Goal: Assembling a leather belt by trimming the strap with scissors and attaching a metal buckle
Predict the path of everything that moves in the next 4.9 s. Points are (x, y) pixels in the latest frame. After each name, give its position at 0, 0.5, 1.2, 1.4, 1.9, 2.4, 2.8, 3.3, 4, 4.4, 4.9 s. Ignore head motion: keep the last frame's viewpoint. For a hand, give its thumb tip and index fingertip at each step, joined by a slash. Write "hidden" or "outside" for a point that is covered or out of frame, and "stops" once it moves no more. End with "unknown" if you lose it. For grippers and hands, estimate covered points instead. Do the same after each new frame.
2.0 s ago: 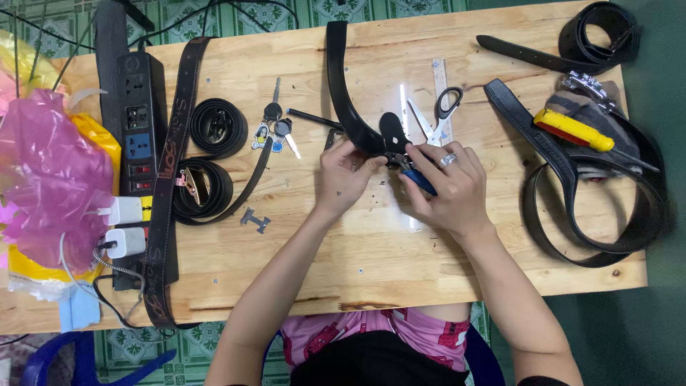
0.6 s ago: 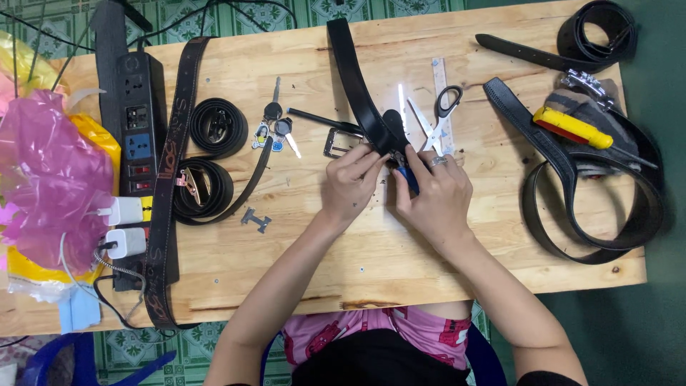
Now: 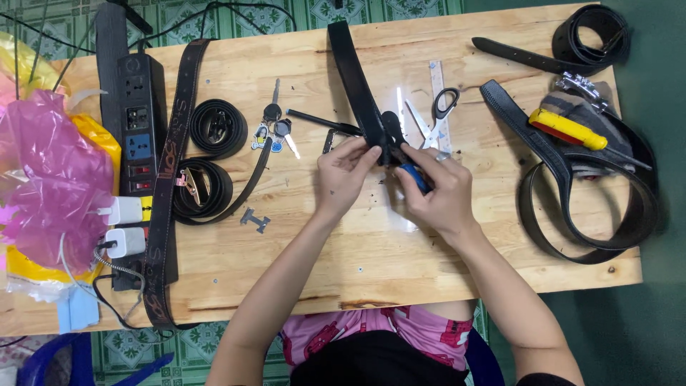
black leather belt strap: (359, 96) (360, 94) (366, 94) (381, 101) (380, 102) (359, 97) (363, 96) stops
blue-handled cutting pliers: (409, 172) (417, 170) (420, 164) (427, 161) (428, 156) (432, 159) (419, 173) (412, 168) stops
left hand: (378, 149)/(377, 135) (377, 150)/(377, 135) (384, 156)/(380, 135) (399, 174)/(395, 154) (400, 175)/(399, 157) (361, 151)/(371, 148) (370, 151)/(372, 153) (381, 154)/(374, 156) stops
right hand: (396, 167)/(400, 147) (401, 161)/(403, 137) (394, 165)/(407, 139) (404, 168)/(413, 144) (407, 169)/(411, 147) (418, 152)/(425, 138) (406, 164)/(409, 147) (400, 169)/(399, 150) (400, 171)/(400, 155) (397, 173)/(395, 157) (401, 167)/(398, 150)

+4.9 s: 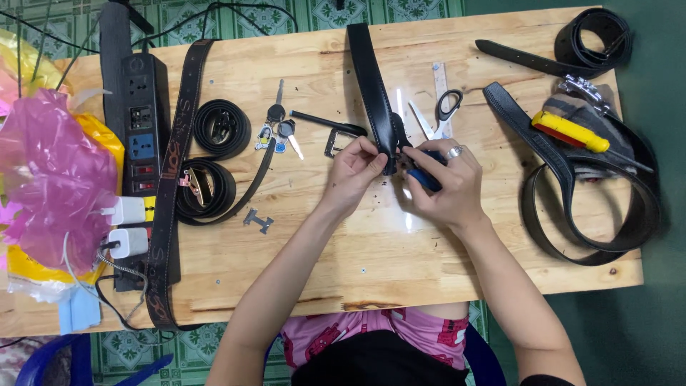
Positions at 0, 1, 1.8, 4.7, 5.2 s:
blue-handled cutting pliers: (418, 172) (420, 172) (470, 139) (478, 159) (478, 159)
left hand: (385, 155)/(377, 155) (385, 152)/(380, 152) (385, 161)/(386, 138) stops
right hand: (406, 170)/(404, 152) (409, 168)/(406, 151) (455, 139)/(463, 117) unknown

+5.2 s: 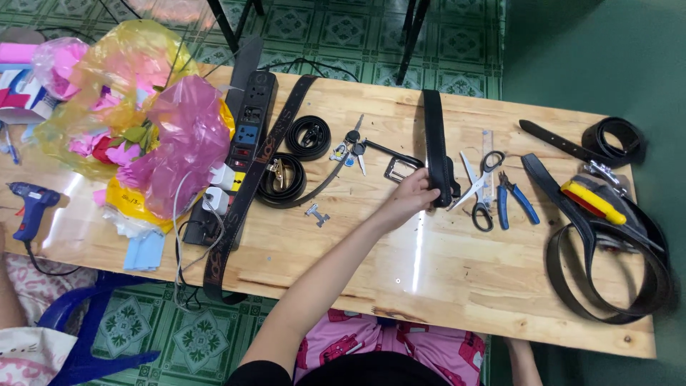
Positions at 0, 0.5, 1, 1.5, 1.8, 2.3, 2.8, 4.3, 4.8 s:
black leather belt strap: (435, 146) (434, 144) (436, 145) (430, 141) (420, 131) (431, 130) (437, 125) stops
black-handled scissors: (477, 187) (477, 187) (477, 187) (477, 187) (477, 187) (479, 179) (487, 171) (485, 168) (484, 180)
left hand: (440, 193)/(443, 176) (441, 194)/(444, 174) (439, 194)/(441, 176) (435, 191)/(434, 171) (416, 166)/(433, 155) (422, 156)/(435, 166) (432, 166)/(440, 155) (424, 158)/(430, 150) (431, 162)/(431, 150)

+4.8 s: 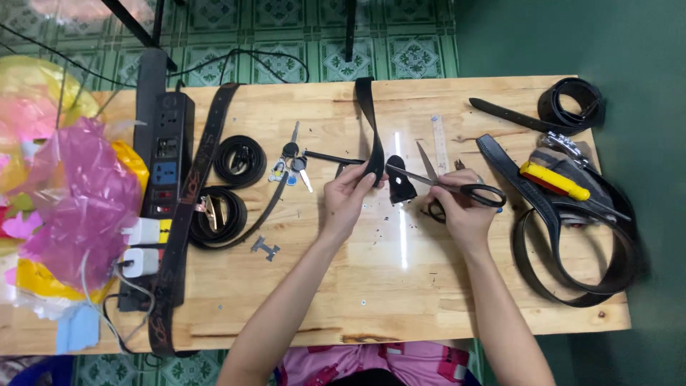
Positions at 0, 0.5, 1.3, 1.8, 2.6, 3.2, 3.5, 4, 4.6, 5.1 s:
black-handled scissors: (437, 183) (428, 186) (419, 193) (413, 197) (415, 181) (408, 183) (409, 184) (410, 182) (419, 173) (419, 180)
left hand: (376, 175)/(374, 160) (378, 179)/(378, 160) (379, 184)/(376, 165) (380, 183)/(377, 164) (369, 178)/(365, 160) (362, 173)/(356, 162) (364, 174)/(361, 163) (368, 177)/(367, 165) (368, 177)/(369, 164) (370, 178)/(373, 165)
right hand: (430, 186)/(438, 180) (424, 185)/(429, 184) (407, 199)/(412, 193) (419, 200)/(413, 205) (450, 179)/(457, 161) (433, 190)/(431, 179) (433, 190)/(434, 176) (436, 192)/(434, 187) (439, 192)/(445, 174) (438, 193)/(441, 186)

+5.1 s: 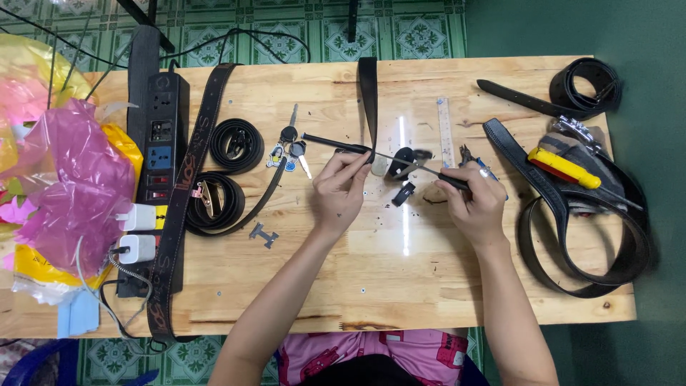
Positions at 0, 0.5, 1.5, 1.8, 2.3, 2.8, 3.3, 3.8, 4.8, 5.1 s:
black leather belt strap: (370, 109) (376, 123) (382, 134) (381, 132) (382, 132) (383, 131) (375, 126) (374, 125) (393, 128) (395, 130)
black-handled scissors: (418, 166) (433, 181) (437, 202) (431, 214) (435, 205) (437, 199) (462, 203) (452, 188) (458, 179) (458, 179)
left hand: (367, 164)/(369, 150) (374, 190)/(375, 178) (380, 196)/(381, 189) (381, 194)/(385, 188) (378, 194)/(379, 186) (379, 192)/(382, 184) (363, 177)/(362, 163) (367, 175)/(356, 142) (399, 207)/(393, 164) (409, 209)/(409, 173)
right hand: (438, 179)/(441, 172) (471, 157)/(471, 155) (461, 236)/(466, 210) (465, 217)/(463, 195) (468, 213)/(471, 197) (476, 211)/(463, 202) (507, 233)/(489, 223) (478, 214)/(477, 211) (399, 210)/(396, 168) (403, 200)/(397, 177)

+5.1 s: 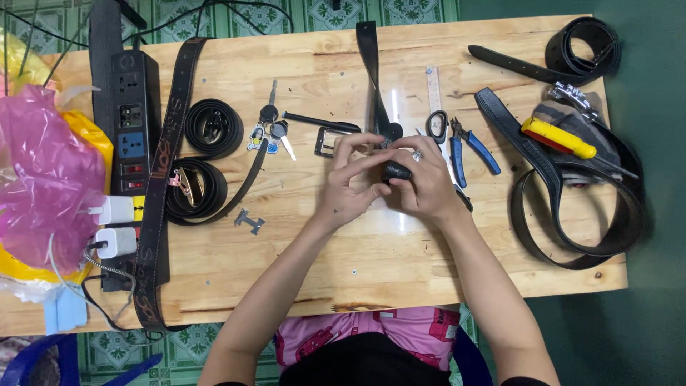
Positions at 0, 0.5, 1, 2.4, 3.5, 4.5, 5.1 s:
black leather belt strap: (377, 105) (372, 108) (365, 109) (349, 115) (327, 114) (328, 114) (338, 112)
blue-handled cutting pliers: (467, 147) (467, 147) (467, 147) (450, 151) (398, 174) (401, 176) (409, 170)
left hand: (394, 191)/(394, 152) (388, 183)/(392, 163) (393, 179)/(391, 155) (382, 162)/(385, 156) (365, 155)/(376, 150) (370, 156)/(379, 155) (370, 158)/(378, 152)
right hand: (388, 181)/(383, 156) (389, 180)/(382, 154) (390, 172)/(389, 164) (445, 158)/(449, 143) (393, 172)/(392, 154) (398, 171)/(395, 159) (399, 175)/(395, 157)

